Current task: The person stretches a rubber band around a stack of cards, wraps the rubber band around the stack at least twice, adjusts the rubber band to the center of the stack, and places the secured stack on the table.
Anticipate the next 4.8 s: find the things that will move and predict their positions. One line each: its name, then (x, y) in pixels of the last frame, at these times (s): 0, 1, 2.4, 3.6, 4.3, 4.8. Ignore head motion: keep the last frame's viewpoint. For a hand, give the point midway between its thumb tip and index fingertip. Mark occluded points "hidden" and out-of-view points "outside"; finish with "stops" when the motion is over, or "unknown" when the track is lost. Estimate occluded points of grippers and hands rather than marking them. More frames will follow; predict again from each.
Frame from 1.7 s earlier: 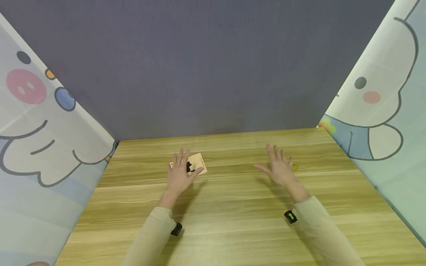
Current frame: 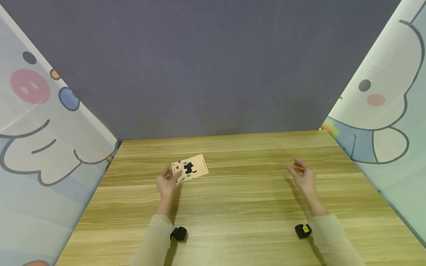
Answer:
right hand: (294, 165) (306, 165) (304, 170) (304, 166) (300, 164) (291, 164)

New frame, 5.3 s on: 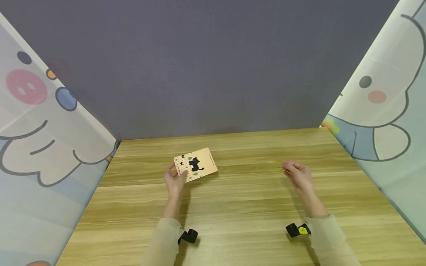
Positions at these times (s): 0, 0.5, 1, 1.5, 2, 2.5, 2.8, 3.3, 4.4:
stack of cream cards with black cat: (196, 165) (206, 166) (208, 167) (210, 168) (213, 168) (215, 167) (217, 168) (219, 168) (221, 169)
thin yellow rubber band: (283, 167) (279, 168) (275, 170) (274, 169) (272, 168) (270, 169) (269, 169) (266, 170) (264, 170)
left hand: (178, 169) (189, 171) (191, 171) (192, 172) (195, 171) (197, 170) (198, 170) (200, 170) (202, 171)
right hand: (287, 166) (285, 164) (281, 167) (279, 166) (278, 168) (268, 163) (266, 164) (264, 168) (263, 173)

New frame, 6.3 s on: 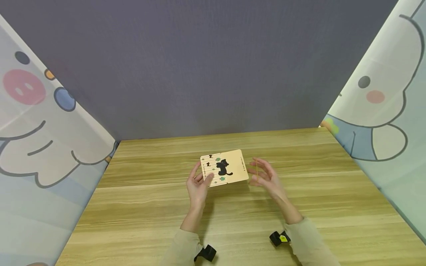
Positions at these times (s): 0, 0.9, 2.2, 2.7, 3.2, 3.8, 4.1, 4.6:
stack of cream cards with black cat: (224, 168) (229, 171) (234, 180) (235, 181) (236, 183) (239, 184) stops
left hand: (205, 170) (210, 172) (216, 179) (218, 179) (218, 180) stops
right hand: (255, 170) (248, 163) (250, 140) (244, 140) (245, 148) (249, 150) (245, 150) (244, 161)

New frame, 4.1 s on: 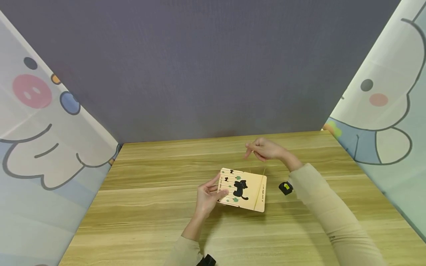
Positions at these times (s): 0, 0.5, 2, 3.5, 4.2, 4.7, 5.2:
stack of cream cards with black cat: (242, 189) (240, 189) (231, 182) (228, 178) (227, 177) (227, 171) (225, 166)
thin yellow rubber band: (262, 177) (260, 181) (245, 181) (244, 180) (241, 174) (239, 169) (237, 164)
left hand: (224, 185) (223, 185) (212, 180) (209, 178) (207, 177) (207, 173) (206, 168)
right hand: (247, 153) (245, 164) (243, 183) (242, 186) (241, 185) (245, 182) (248, 174)

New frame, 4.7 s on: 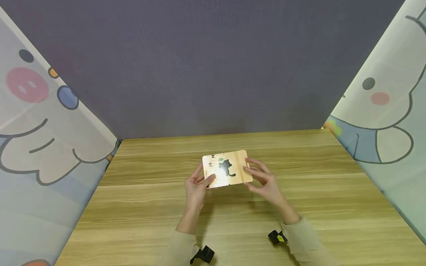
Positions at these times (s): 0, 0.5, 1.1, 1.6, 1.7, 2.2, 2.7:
right hand: (246, 180) (248, 172) (244, 176) (242, 179) (242, 179) (236, 181) (240, 181)

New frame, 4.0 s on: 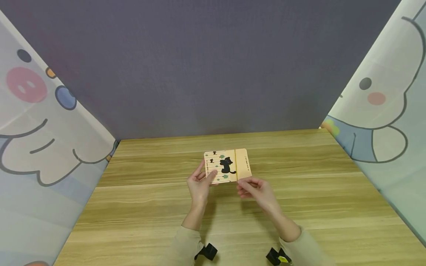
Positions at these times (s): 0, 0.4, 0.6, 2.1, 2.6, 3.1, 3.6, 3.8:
right hand: (241, 186) (242, 172) (243, 165) (238, 157) (235, 155) stops

